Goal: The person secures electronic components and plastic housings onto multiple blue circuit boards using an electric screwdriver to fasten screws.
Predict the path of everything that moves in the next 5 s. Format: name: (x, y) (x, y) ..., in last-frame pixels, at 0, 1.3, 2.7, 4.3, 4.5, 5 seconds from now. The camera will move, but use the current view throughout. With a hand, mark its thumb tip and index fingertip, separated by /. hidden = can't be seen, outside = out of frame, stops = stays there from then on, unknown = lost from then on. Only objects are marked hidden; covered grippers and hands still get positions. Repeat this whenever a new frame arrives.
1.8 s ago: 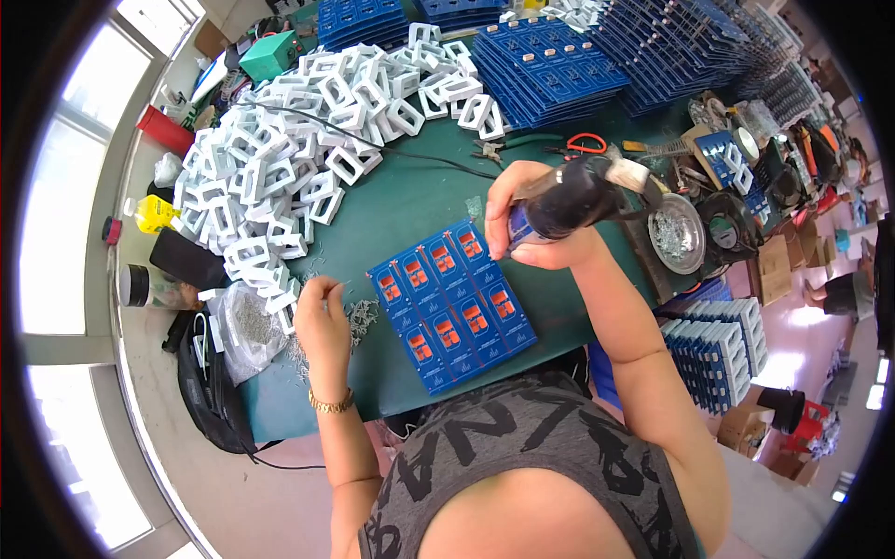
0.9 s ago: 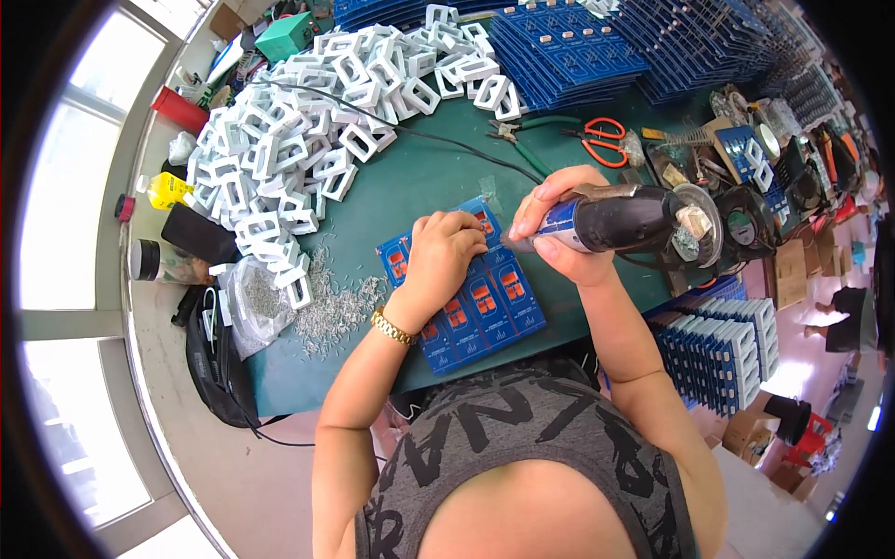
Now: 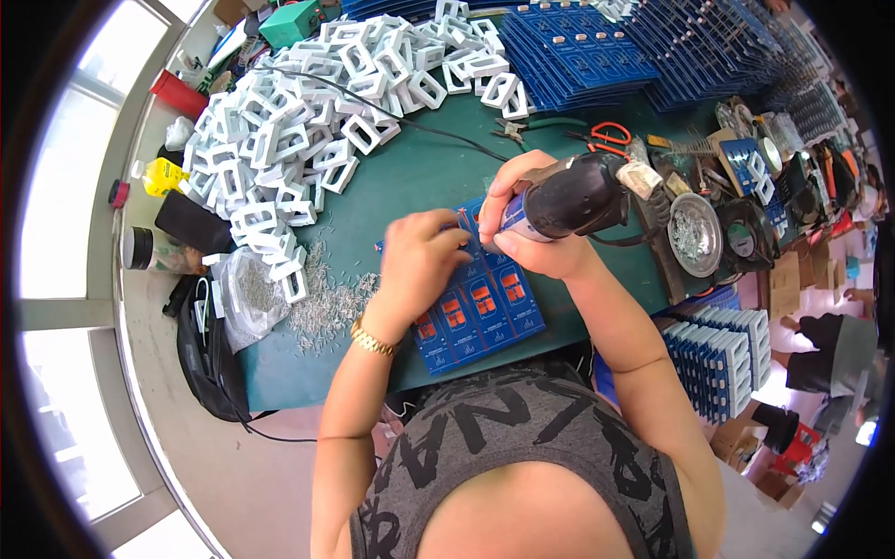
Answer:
blue and black electric screwdriver: (554, 204) (585, 201) (499, 204) (534, 174) (590, 215) (576, 243)
left hand: (461, 247)/(458, 236) (476, 244)/(475, 239) (361, 275)/(352, 262) (336, 295)/(337, 290) (372, 271)/(371, 270) (457, 254)/(451, 248)
right hand: (494, 239)/(498, 188) (514, 235)/(520, 184) (465, 244)/(458, 211) (499, 247)/(473, 195) (531, 250)/(530, 189) (511, 264)/(521, 205)

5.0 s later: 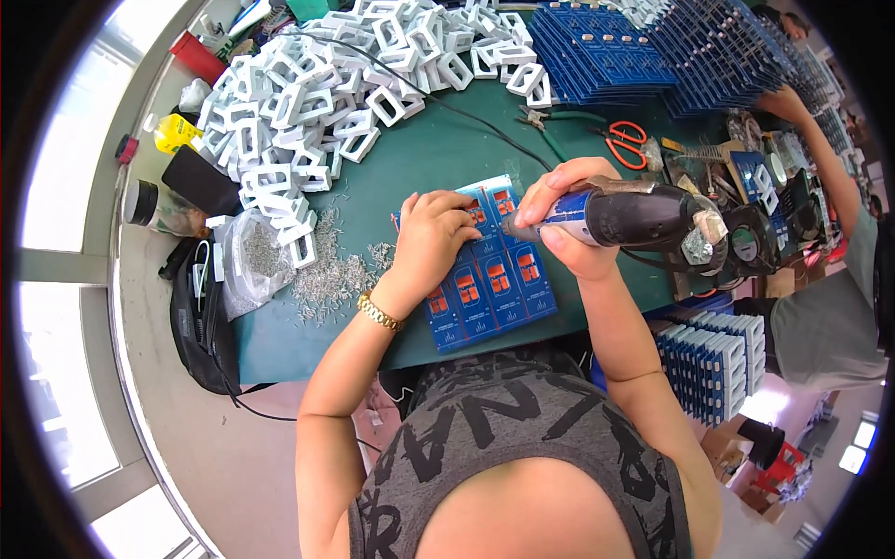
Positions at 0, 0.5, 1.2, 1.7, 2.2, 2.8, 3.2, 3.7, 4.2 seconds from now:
blue and black electric screwdriver: (604, 218) (599, 214) (543, 190) (461, 221) (587, 158) (605, 181) (605, 193) (589, 206) (595, 203)
left hand: (473, 232)/(468, 225) (469, 238)/(468, 230) (390, 230)/(379, 218) (374, 253)/(372, 250) (384, 238)/(379, 229) (373, 232)/(370, 229) (375, 226)/(373, 215) (390, 212)/(391, 206) (451, 235)/(459, 228)
right hand: (540, 234)/(554, 177) (539, 234)/(554, 178) (479, 229)/(483, 187) (434, 244)/(428, 211) (542, 193)/(536, 133) (562, 208)/(561, 150) (553, 221)/(556, 161) (533, 234)/(536, 176) (536, 223)/(547, 167)

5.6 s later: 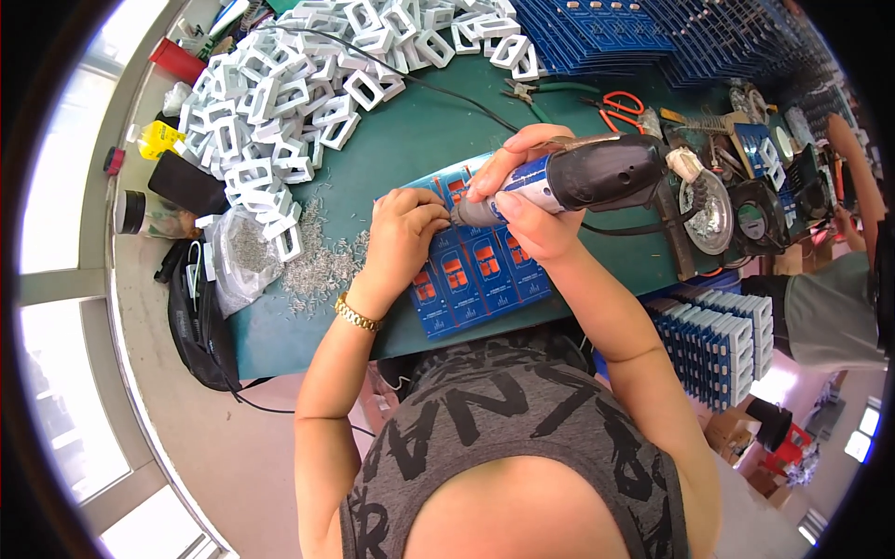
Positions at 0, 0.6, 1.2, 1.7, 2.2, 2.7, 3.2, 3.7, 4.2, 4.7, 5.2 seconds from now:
blue and black electric screwdriver: (562, 182) (489, 158) (478, 150) (536, 165) (526, 157) (520, 162) (514, 160) (460, 177) (429, 198) (618, 195) (684, 225)
left hand: (441, 222)/(441, 214) (373, 222)/(368, 211) (374, 226)/(369, 225) (366, 217)/(367, 208) (420, 227)/(418, 220) (421, 229)/(421, 222) (417, 231)/(419, 228) (376, 236)/(367, 224) (364, 225)/(356, 224) (362, 221)/(361, 218) (526, 223)/(524, 216)
right hand: (496, 198)/(512, 137) (424, 205)/(423, 157) (425, 216)/(404, 159) (476, 213)/(467, 144) (463, 184)/(467, 126) (456, 191)/(461, 129) (450, 196)/(453, 137) (397, 225)/(388, 186) (391, 242)/(366, 199) (545, 229)/(547, 161) (626, 231)/(649, 176)

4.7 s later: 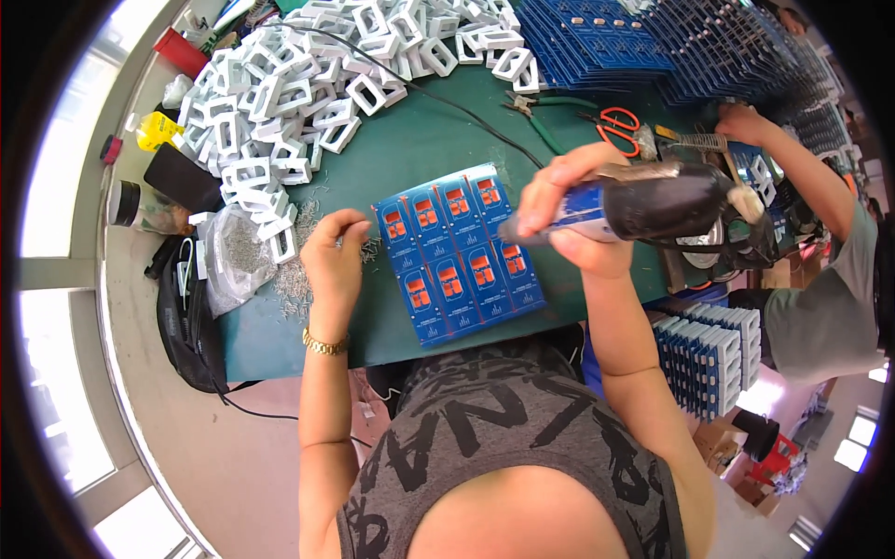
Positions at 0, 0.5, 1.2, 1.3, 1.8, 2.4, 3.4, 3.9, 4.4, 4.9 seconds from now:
blue and black electric screwdriver: (622, 208) (681, 239) (664, 229) (669, 231) (667, 232) (671, 240) (655, 238) (600, 260) (576, 205) (621, 190)
left hand: (361, 224)/(360, 221) (524, 234)/(522, 227) (505, 228)/(506, 222) (505, 225)/(505, 220) (513, 233)/(510, 225) (515, 232)/(512, 227) (506, 239)/(504, 230) (504, 234)/(510, 224) (468, 257)/(476, 210) (485, 337)/(491, 259)
right hand: (549, 239)/(556, 173) (626, 244)/(649, 191) (614, 234)/(640, 190) (621, 232)/(648, 188) (625, 235)/(649, 189) (632, 242)/(655, 194) (607, 248)/(627, 202) (542, 254)/(568, 213) (532, 226)/(542, 198) (549, 222)/(562, 172)

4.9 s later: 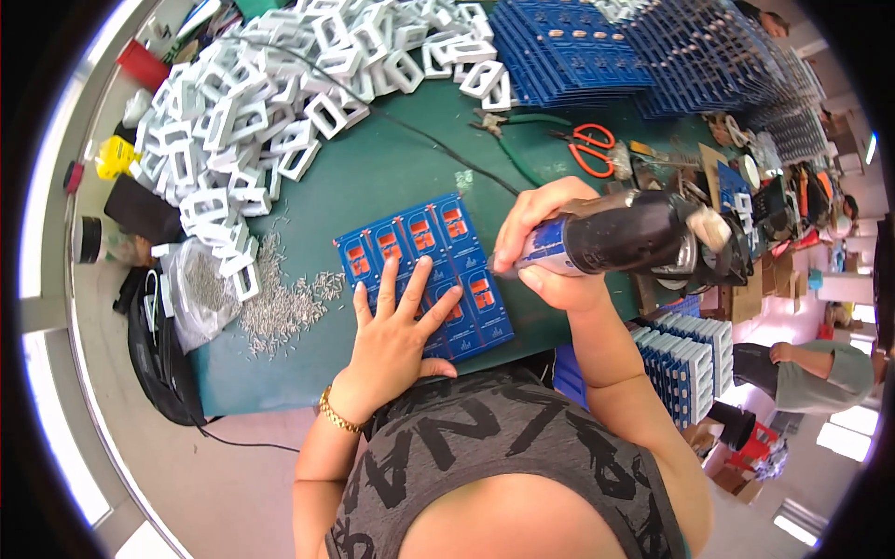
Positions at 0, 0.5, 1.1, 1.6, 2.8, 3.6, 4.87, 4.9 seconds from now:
blue and black electric screwdriver: (590, 239) (567, 281) (609, 295) (619, 311) (605, 303) (556, 298) (609, 313) (609, 311)
right hand: (512, 274)/(527, 219) (504, 316)/(504, 272) (585, 335)/(603, 273) (573, 339)/(598, 285) (549, 311)/(586, 257) (464, 315)/(486, 268) (537, 318)/(573, 266) (536, 317)/(572, 265)

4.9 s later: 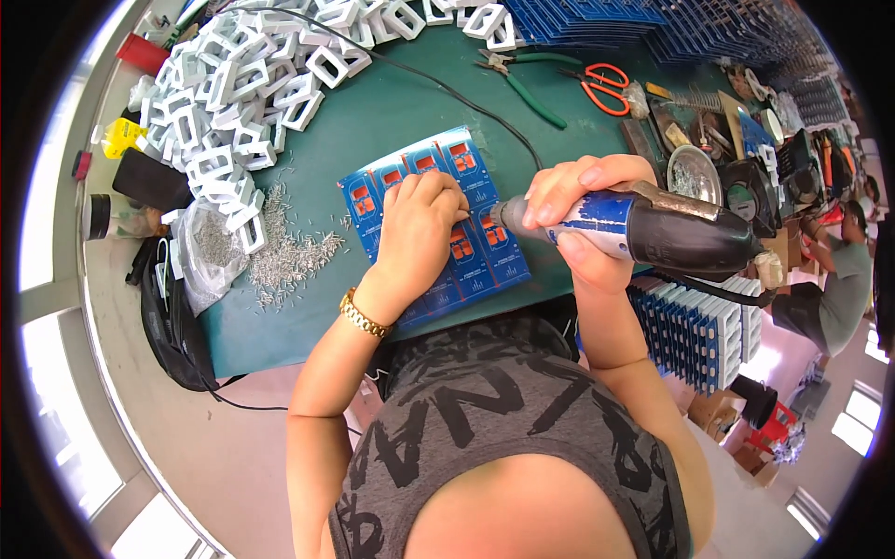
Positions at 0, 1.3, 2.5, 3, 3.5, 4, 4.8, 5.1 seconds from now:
blue and black electric screwdriver: (633, 228) (584, 216) (541, 171) (583, 204) (593, 218) (583, 210) (578, 233) (566, 234)
left hand: (459, 216)/(461, 209) (361, 201)/(355, 192) (345, 224)/(339, 219) (437, 227)/(435, 219) (439, 233)/(437, 223) stops
right hand: (552, 237)/(588, 175) (493, 239)/(516, 172) (453, 223)/(471, 152) (510, 257)/(511, 184) (518, 249)/(535, 185) (516, 242)/(540, 170) (519, 263)/(548, 193) (502, 265)/(525, 198)

